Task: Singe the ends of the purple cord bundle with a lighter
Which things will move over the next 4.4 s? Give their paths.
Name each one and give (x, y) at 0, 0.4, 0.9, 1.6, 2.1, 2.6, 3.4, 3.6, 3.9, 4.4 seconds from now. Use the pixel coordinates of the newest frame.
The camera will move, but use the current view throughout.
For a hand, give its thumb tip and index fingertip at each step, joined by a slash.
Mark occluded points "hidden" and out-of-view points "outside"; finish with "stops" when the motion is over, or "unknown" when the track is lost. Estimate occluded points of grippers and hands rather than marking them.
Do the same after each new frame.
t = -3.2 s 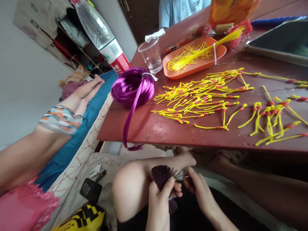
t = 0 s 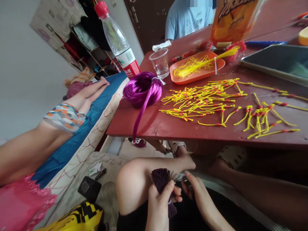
green lighter: (188, 185) (190, 183) (190, 183) (190, 183) (188, 178) (180, 175) (191, 177) (193, 182) stops
left hand: (176, 179)/(178, 189) (178, 177)/(179, 184) (178, 178)/(179, 185) (178, 178)/(180, 185) (175, 179)/(177, 188) (178, 179)/(176, 176) (176, 178)/(176, 179) (179, 180)/(178, 182) stops
right hand: (186, 171)/(187, 189) (189, 169)/(192, 189) (188, 170)/(193, 189) (189, 168)/(192, 190) (185, 172)/(184, 179) (184, 178)/(177, 168) (189, 170)/(182, 180) (190, 168)/(193, 190) stops

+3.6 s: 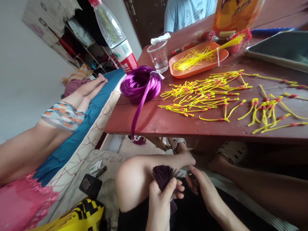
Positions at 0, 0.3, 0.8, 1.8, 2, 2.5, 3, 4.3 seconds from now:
right hand: (190, 165)/(193, 187) (192, 165)/(194, 187) (190, 166)/(194, 185) (187, 169)/(193, 189) stops

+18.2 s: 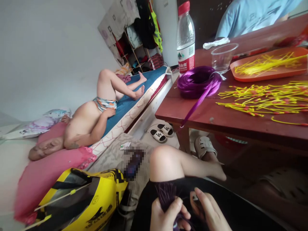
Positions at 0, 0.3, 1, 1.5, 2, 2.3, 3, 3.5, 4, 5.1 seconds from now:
dark purple cord bundle: (167, 198) (186, 183) (195, 174) (195, 174) (195, 174) (195, 174) (194, 175) (197, 177) (189, 176) (205, 170)
green lighter: hidden (213, 191) (224, 182) (223, 182) (223, 181) (222, 182) (229, 177) (230, 183) (227, 181) (224, 176)
left hand: (183, 196)/(185, 209) (203, 182)/(203, 195) (213, 173)/(211, 180) (213, 172)/(210, 180) (213, 173)/(211, 181) (213, 173)/(212, 182) (211, 173)/(210, 180) (217, 178)/(216, 181) (200, 168)/(200, 171) (218, 173)/(219, 177)

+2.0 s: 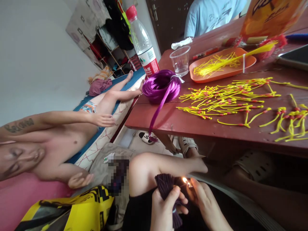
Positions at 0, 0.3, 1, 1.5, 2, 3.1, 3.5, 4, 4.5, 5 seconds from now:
dark purple cord bundle: (166, 189) (166, 189) (166, 190) (168, 192) (158, 194) (176, 182) (174, 181) (175, 187) (171, 186) (166, 185)
green lighter: (192, 191) (192, 191) (196, 186) (198, 191) (196, 189) (193, 184) (192, 183) (205, 187) (206, 188) hidden
left hand: (181, 185)/(181, 192) (181, 185)/(182, 194) (180, 186)/(181, 191) (184, 191)/(186, 191) (168, 183)/(171, 184) (187, 183)/(189, 186) (185, 181)/(188, 189) (190, 189)/(192, 192) (185, 185)/(187, 190) (180, 183)/(181, 196)
right hand: (192, 176)/(195, 197) (191, 177)/(195, 199) (185, 182)/(179, 184) (179, 187)/(175, 190) (178, 186)/(178, 194) (189, 198)/(189, 194) (188, 195)/(188, 193) (185, 184)/(184, 187) (185, 182)/(184, 186) unknown

